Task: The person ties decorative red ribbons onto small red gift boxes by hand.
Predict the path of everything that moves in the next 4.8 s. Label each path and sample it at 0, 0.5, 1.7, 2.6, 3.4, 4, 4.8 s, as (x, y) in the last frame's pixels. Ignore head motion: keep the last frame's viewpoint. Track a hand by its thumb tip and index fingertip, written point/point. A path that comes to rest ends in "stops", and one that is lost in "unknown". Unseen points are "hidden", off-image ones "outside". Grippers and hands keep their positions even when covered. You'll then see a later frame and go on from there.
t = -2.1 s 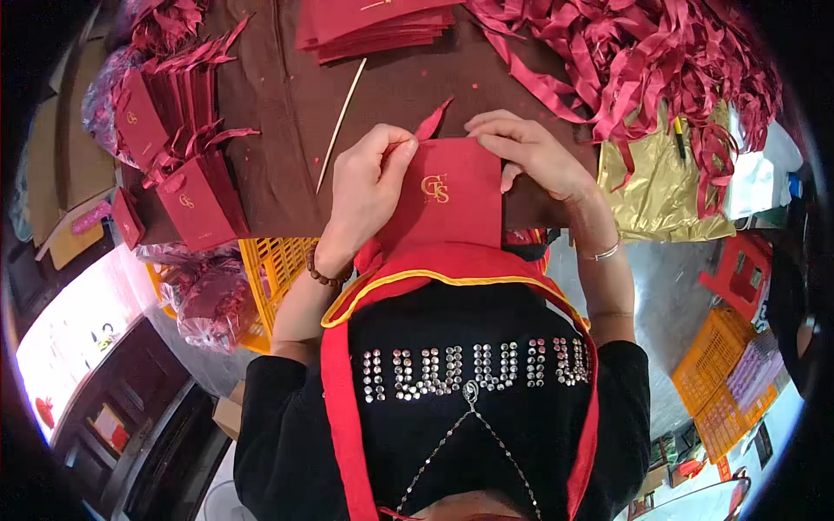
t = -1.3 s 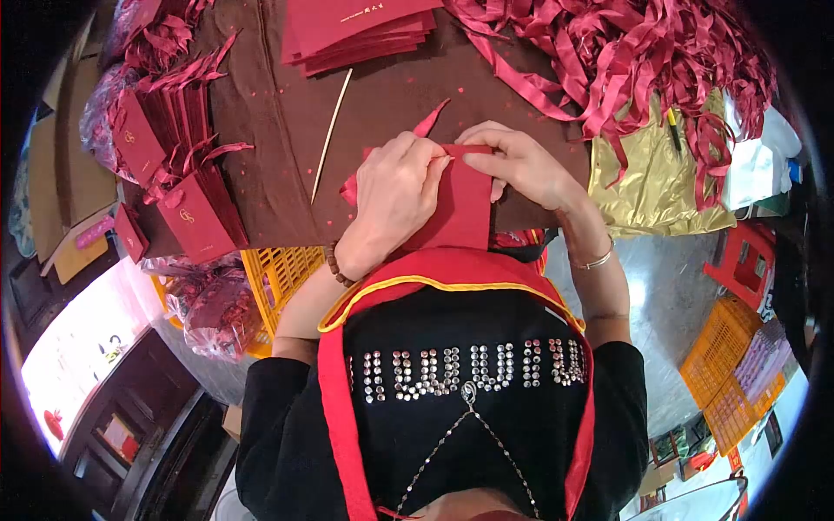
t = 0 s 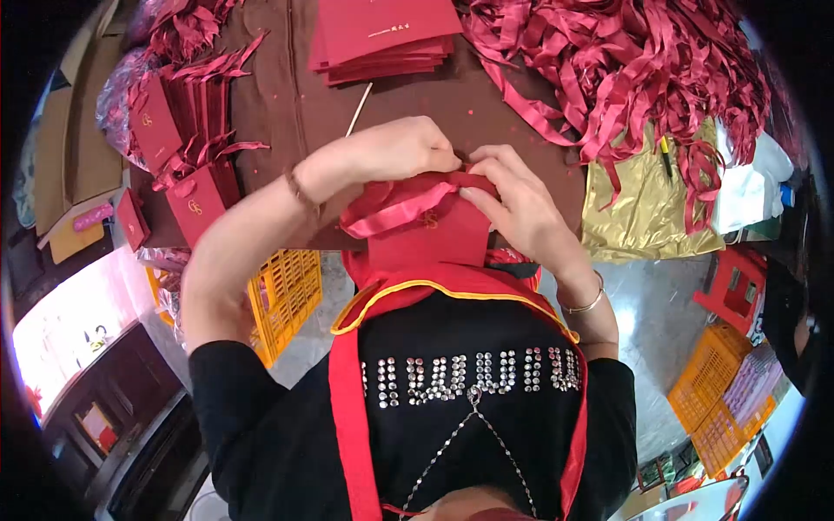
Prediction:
red paper gift bag with gold logo: (429, 224) (427, 219) (417, 222) (440, 221) (410, 191) (425, 136) (481, 179)
red satin ribbon: (395, 212) (403, 218) (436, 185) (465, 173) (441, 165) (448, 90) (482, 90)
left hand: (451, 160)/(436, 169) (452, 188)/(451, 198) (567, 62)/(579, 66) (444, 183)/(439, 171) (384, 86)/(385, 99) (391, 122)/(405, 101) (434, 152)/(431, 109)
right hand: (470, 193)/(474, 175) (471, 196)/(477, 185) (462, 199)/(465, 185) (472, 183)/(472, 171) (461, 203)/(466, 187) (503, 144)/(534, 97) (519, 193)/(507, 166)

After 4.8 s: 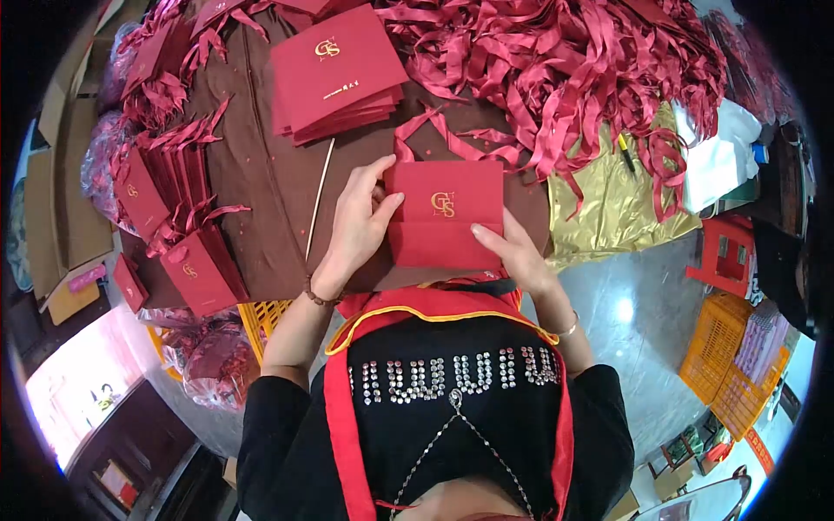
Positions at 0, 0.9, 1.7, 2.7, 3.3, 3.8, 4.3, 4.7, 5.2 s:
red paper gift bag with gold logo: (446, 215) (454, 235) (449, 220) (433, 226) (429, 232) (439, 244) (445, 245) stops
red satin ribbon: (437, 128) (412, 137) (416, 137) (406, 145) (406, 156) (410, 167) (412, 167) stops
red satin ribbon: hidden (546, 138) (417, 216) (413, 221) (311, 231) (315, 235) (317, 234) (320, 232) (325, 229)
left hand: (399, 198)/(390, 157) (536, 158)/(522, 150) (379, 191)/(392, 177) (390, 202)/(390, 193) (397, 201)/(394, 196) (408, 213)/(405, 208) (418, 207)/(413, 205) (420, 203)/(415, 200) (426, 205)/(425, 200)
right hand: (482, 223)/(469, 198) (509, 219)/(514, 204) (467, 274)/(466, 274) (448, 174)/(442, 156) (435, 198)/(433, 177) (443, 207)/(436, 192) (443, 211)/(429, 200) (445, 212)/(429, 200) (446, 210)/(431, 193)

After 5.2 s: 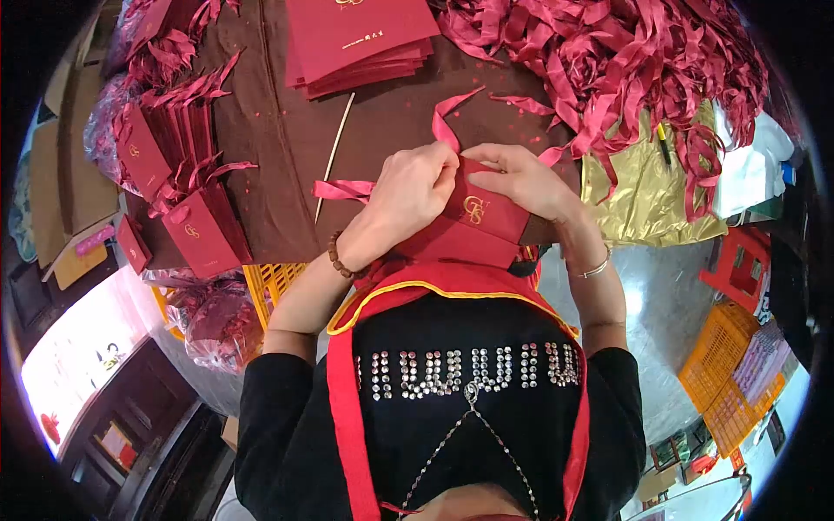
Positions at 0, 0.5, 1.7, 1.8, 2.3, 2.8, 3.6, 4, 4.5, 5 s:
red paper gift bag with gold logo: (469, 219) (479, 225) (455, 225) (452, 225) (445, 227) (443, 231) (457, 211) (461, 206) (470, 211) (471, 216)
red satin ribbon: (443, 124) (444, 125) (378, 185) (377, 185) (374, 185) (405, 162) (423, 139) (421, 139) (431, 140) (429, 147)
red satin ribbon: (336, 190) (347, 189) (411, 229) (411, 229) (413, 238) (404, 215) (411, 186) (382, 196) (404, 170) (392, 174)
left hand: (450, 171)/(450, 165) (454, 186)/(457, 169) (431, 183)/(434, 188) (438, 182)/(434, 186) (437, 195)/(447, 197) (462, 145)/(451, 154) (412, 170)/(397, 121) (331, 217)/(368, 187) (335, 187)/(361, 172) (281, 130)/(308, 118)
right hand: (472, 179)/(456, 158) (479, 187)/(460, 163) (469, 205)/(453, 179) (467, 203)/(453, 178) (465, 210)/(456, 185) (458, 221)/(439, 196) (474, 178)/(469, 151) (514, 154)/(510, 139) (536, 185)/(522, 168) (513, 205)/(522, 186)

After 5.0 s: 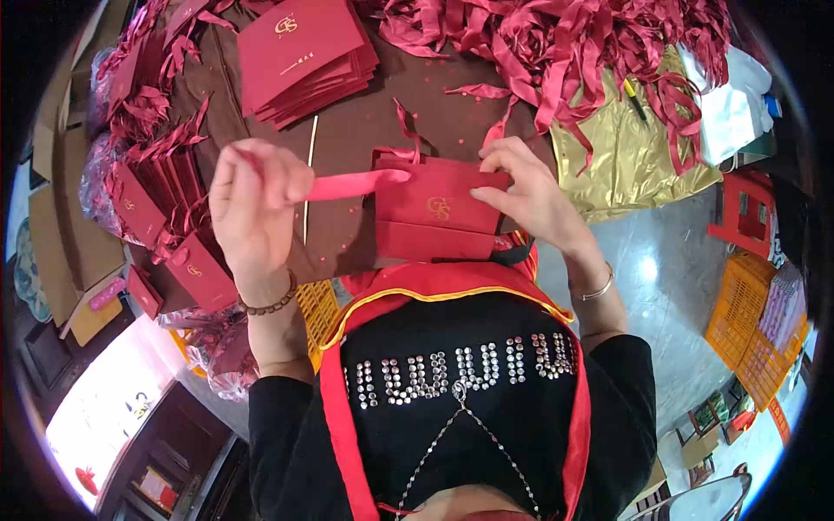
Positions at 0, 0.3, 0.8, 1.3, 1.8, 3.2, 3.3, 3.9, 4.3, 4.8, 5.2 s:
red paper gift bag with gold logo: (438, 211) (445, 211) (438, 209) (445, 212) (449, 213) (454, 217) (456, 217) (460, 218) (460, 215) (467, 217) (442, 230)
red satin ribbon: (341, 186) (413, 187) (391, 184) (387, 180) (386, 177) (385, 178) (384, 178) (385, 180) (384, 177) (388, 178) (455, 196)
left hand: (237, 167)/(256, 153) (428, 189)/(435, 188) (446, 220)/(441, 209) (444, 196)/(439, 193) (448, 186)/(438, 185) (452, 184)/(444, 187) (450, 187)/(444, 190) (451, 195)/(450, 193) (449, 192)/(448, 191) (460, 197)/(458, 192) (451, 186)/(438, 168)
right hand: (482, 192)/(488, 172) (481, 193)/(479, 170) (472, 191)/(468, 170) (470, 190)/(469, 172) (471, 188)/(471, 166) (471, 189)/(470, 172) (471, 189)/(469, 172) (472, 191)/(473, 178) (472, 190)/(473, 173) (480, 195)/(478, 179) (469, 202)/(471, 177)

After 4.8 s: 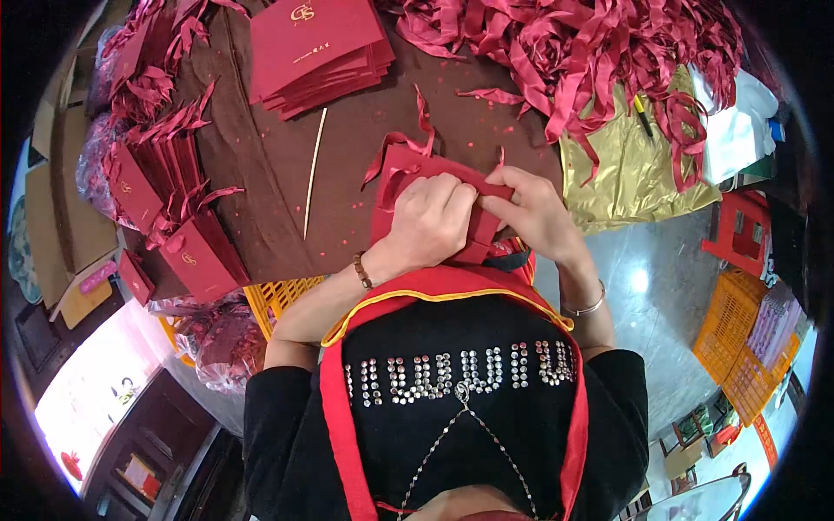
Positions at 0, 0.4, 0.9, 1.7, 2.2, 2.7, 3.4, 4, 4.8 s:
red paper gift bag with gold logo: (473, 221) (448, 233) (431, 225) (428, 227) (429, 221) (421, 223) (430, 214) (436, 222) (424, 185)
red satin ribbon: (394, 138) hidden hidden hidden hidden hidden hidden (363, 133) (379, 98)
red satin ribbon: (396, 177) (464, 200) (413, 236) (415, 231) (422, 233) (439, 204) (473, 129) (460, 133) (451, 134)
left hand: (467, 200)/(466, 195) (461, 189)/(449, 171) (465, 184)/(446, 183) (458, 174)/(451, 175) (461, 179)/(454, 180) (500, 71)/(490, 73) (451, 143)/(450, 129) (446, 184)/(445, 180) (358, 201)/(363, 168)
right hand: (487, 200)/(486, 183) (477, 206)/(481, 182) (474, 212)/(481, 192) (479, 202)/(477, 185) (475, 201)/(473, 186) (467, 211)/(467, 199) (470, 192)/(468, 179) (467, 184)/(469, 150) (476, 152)/(478, 150)

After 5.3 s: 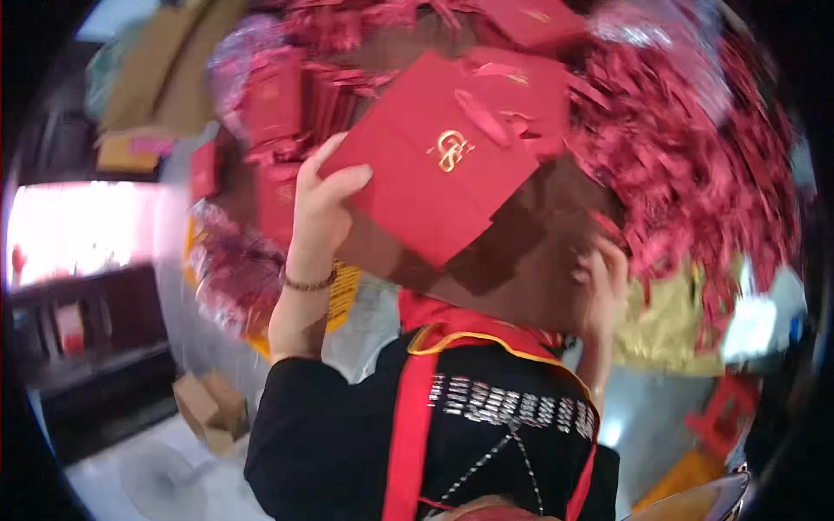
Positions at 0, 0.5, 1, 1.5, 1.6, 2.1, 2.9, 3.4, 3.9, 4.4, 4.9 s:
red paper gift bag with gold logo: (433, 156) (290, 195) (282, 201) stops
red satin ribbon: (482, 117) (283, 162) (277, 169) (277, 169) (277, 169) hidden hidden hidden hidden hidden hidden
red paper gift bag with gold logo: (521, 91) (521, 91) (521, 91) (511, 92) (513, 92) (537, 193) (552, 288) (553, 288) (554, 289) (546, 290) (550, 304)
red satin ribbon: hidden hidden hidden hidden hidden hidden (640, 208) (625, 196) (530, 167) (484, 190) (476, 195)
left hand: (354, 172)/(353, 132) (278, 232)/(277, 205) (316, 222)/(297, 203) (467, 100)/(448, 84) (483, 111)/(454, 81) (496, 199)/(501, 166) (633, 213)/(636, 210) (595, 210)/(604, 203) (417, 123)/(438, 129) (503, 257)/(512, 246) (529, 268)/(532, 263)
right hand: (595, 254)/(598, 239) (561, 249)/(558, 242) (544, 256)/(542, 248) (569, 193)/(577, 170) (570, 172)/(579, 147) (582, 208)/(609, 178) (586, 280)/(603, 263) (602, 276)/(616, 261) (592, 262)/(599, 245) (559, 261)/(570, 238) (565, 276)/(577, 264)

